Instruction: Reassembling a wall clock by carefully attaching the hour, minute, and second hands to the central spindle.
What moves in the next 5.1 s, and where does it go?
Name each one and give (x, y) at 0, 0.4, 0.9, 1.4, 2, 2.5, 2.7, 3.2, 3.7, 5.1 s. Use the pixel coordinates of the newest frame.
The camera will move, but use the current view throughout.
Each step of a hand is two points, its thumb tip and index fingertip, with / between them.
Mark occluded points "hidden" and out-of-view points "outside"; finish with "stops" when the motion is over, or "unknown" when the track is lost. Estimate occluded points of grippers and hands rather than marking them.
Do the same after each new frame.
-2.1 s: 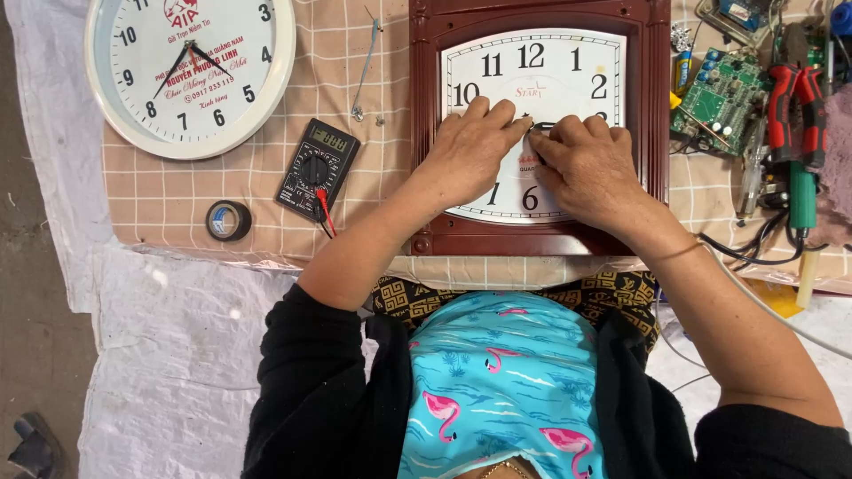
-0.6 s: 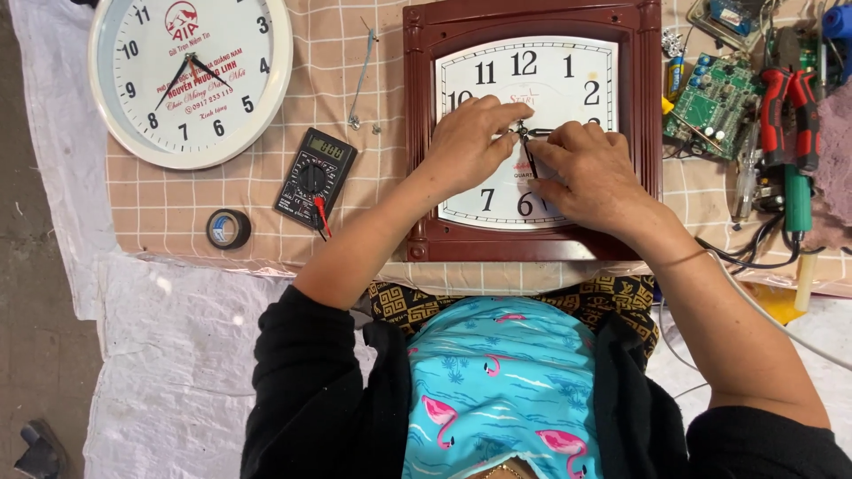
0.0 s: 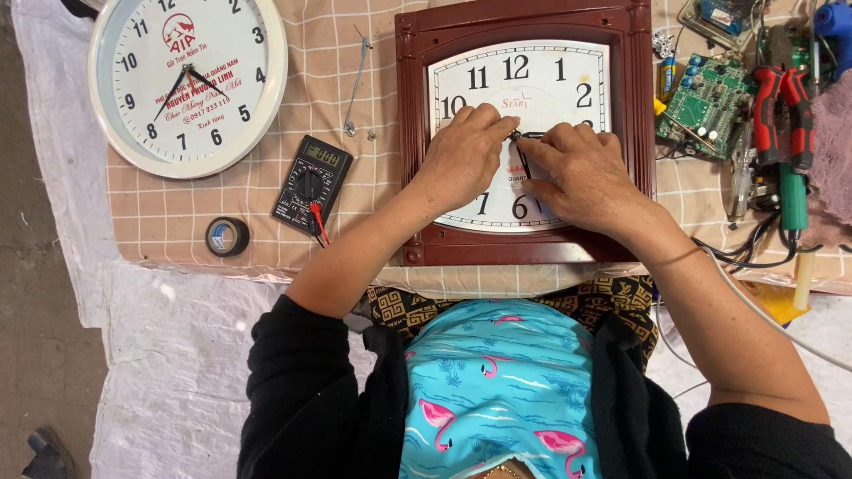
left hand: (493, 142)/(511, 128) (489, 150)/(509, 130) (485, 139)/(510, 114) (481, 150)/(503, 133) (489, 134)/(500, 118) (492, 127)/(504, 126) (495, 127)/(506, 131) (494, 125)/(504, 128) (491, 125)/(506, 121) (330, 55)/(336, 59)

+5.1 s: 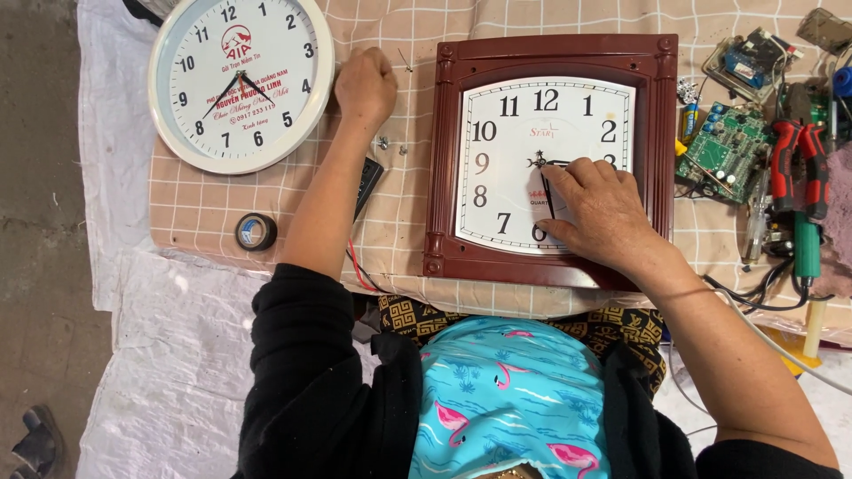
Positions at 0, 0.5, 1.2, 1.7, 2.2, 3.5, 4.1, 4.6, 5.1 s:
thin metal second hand: (405, 63) hidden hidden (404, 53) (392, 75) (563, 195) (558, 198) stops
left hand: (380, 80)/(386, 84) (398, 70)/(397, 76) (396, 69)/(397, 72) (393, 71)/(398, 74) (401, 84)/(406, 81) (540, 202)/(558, 188) (543, 198)/(538, 194) (532, 193)/(530, 205) (544, 202)/(540, 207)
right hand: (543, 224)/(547, 170) (540, 224)/(545, 172) (541, 225)/(544, 173) (542, 226)/(547, 174) (544, 223)/(551, 168) (569, 185)/(569, 185) (574, 191)/(569, 188) (563, 192)/(559, 195) (556, 200)/(555, 202)

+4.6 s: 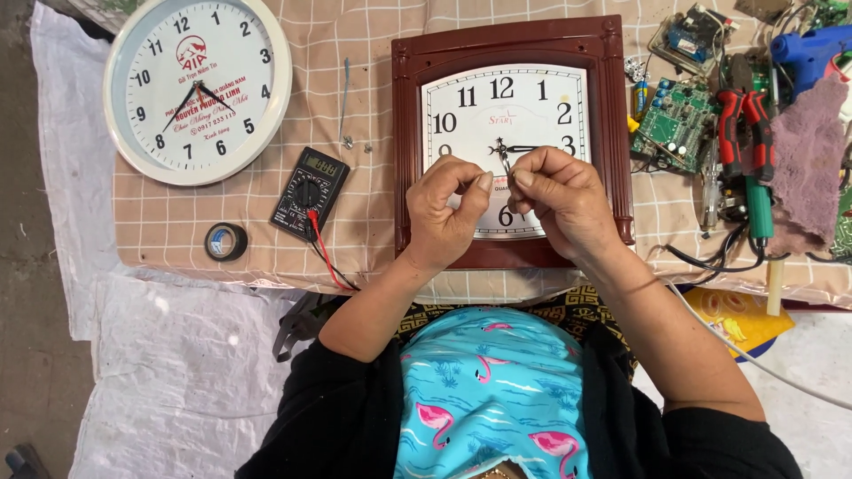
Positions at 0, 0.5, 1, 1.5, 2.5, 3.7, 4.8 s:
thin metal second hand: (503, 177) (506, 180) (505, 184) (507, 189) (526, 192) (518, 152) (504, 149)
left hand: (488, 173)/(487, 186) (501, 182)/(500, 188) (493, 185)/(494, 198) (491, 195)/(498, 202) (520, 210)/(522, 214) (495, 216)/(486, 189) (463, 230)/(450, 207)
right hand: (521, 172)/(518, 175) (515, 180)/(514, 182) (517, 183)/(517, 189) (519, 186)/(520, 192) (532, 189)/(535, 189) (522, 153)/(524, 147) (510, 152)/(507, 147)

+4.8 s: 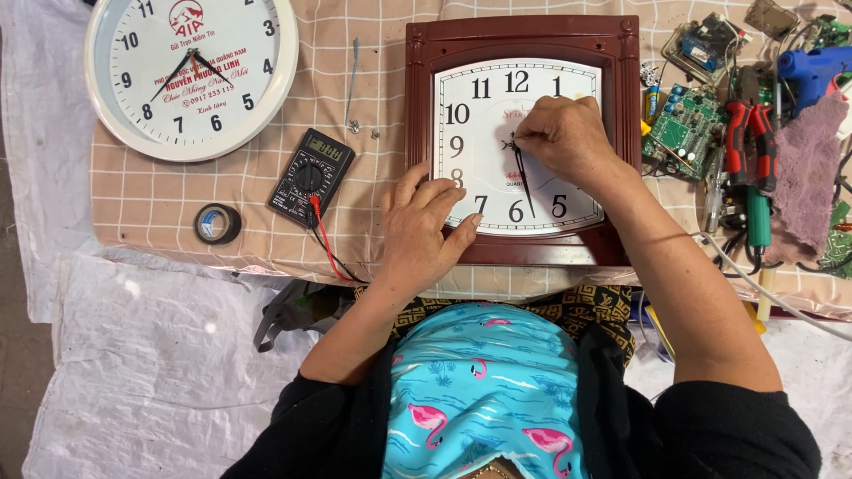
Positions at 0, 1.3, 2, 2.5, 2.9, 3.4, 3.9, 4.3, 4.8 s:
left hand: (479, 218)/(464, 195) (445, 212)/(433, 191) (446, 245)/(423, 195) stops

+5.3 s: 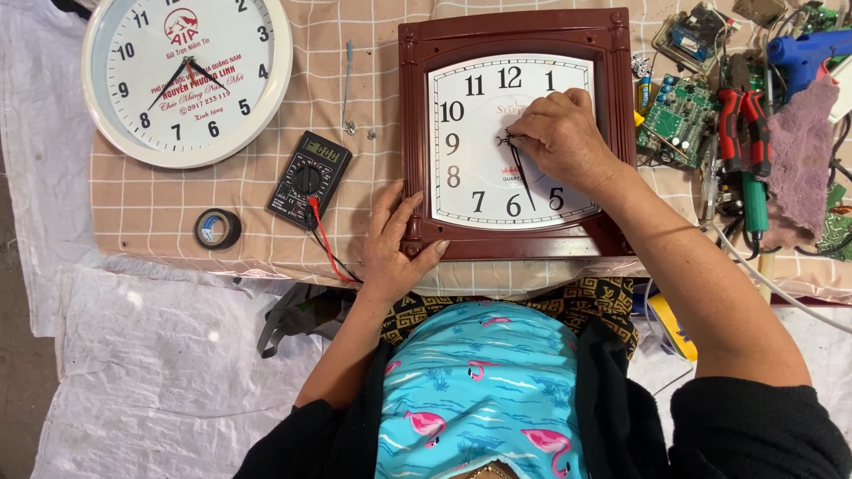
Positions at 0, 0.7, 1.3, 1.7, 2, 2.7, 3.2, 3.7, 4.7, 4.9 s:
left hand: (445, 243)/(420, 195) (445, 243)/(421, 196) (446, 244)/(422, 196) (446, 241)/(420, 195) (449, 243)/(422, 195) (444, 248)/(415, 195) (443, 248)/(416, 196) (442, 249)/(416, 197) (455, 220)/(439, 176) (483, 174)/(491, 150)
right hand: (516, 143)/(511, 136) (515, 137)/(515, 137) (521, 136)/(518, 135) (525, 151)/(531, 148) (518, 153)/(527, 151) (522, 133)/(526, 137) (515, 141)/(518, 140) (513, 140)/(520, 143) (517, 132)/(523, 133) (519, 129)/(526, 132)

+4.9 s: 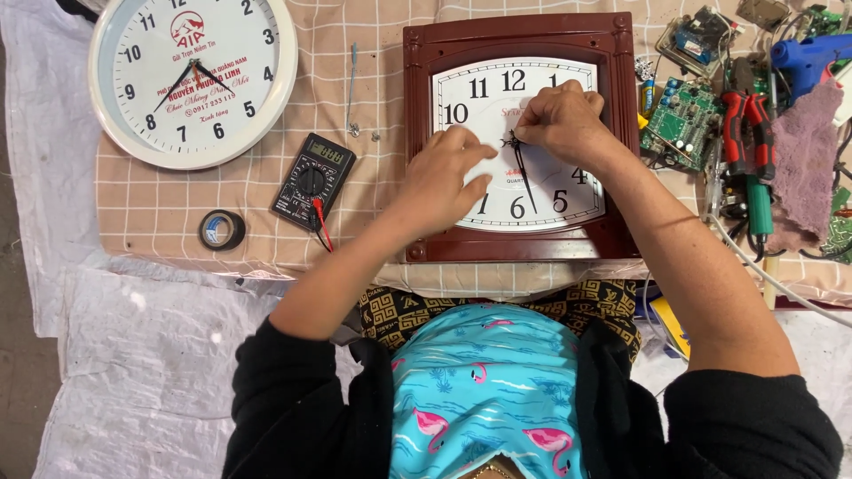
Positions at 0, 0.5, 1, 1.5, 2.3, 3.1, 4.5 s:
left hand: (485, 176)/(492, 153) (503, 130)/(512, 134) (499, 126)/(510, 140) (488, 112)/(513, 134) (481, 112)/(522, 150) (479, 113)/(523, 149) (393, 161)/(394, 142)

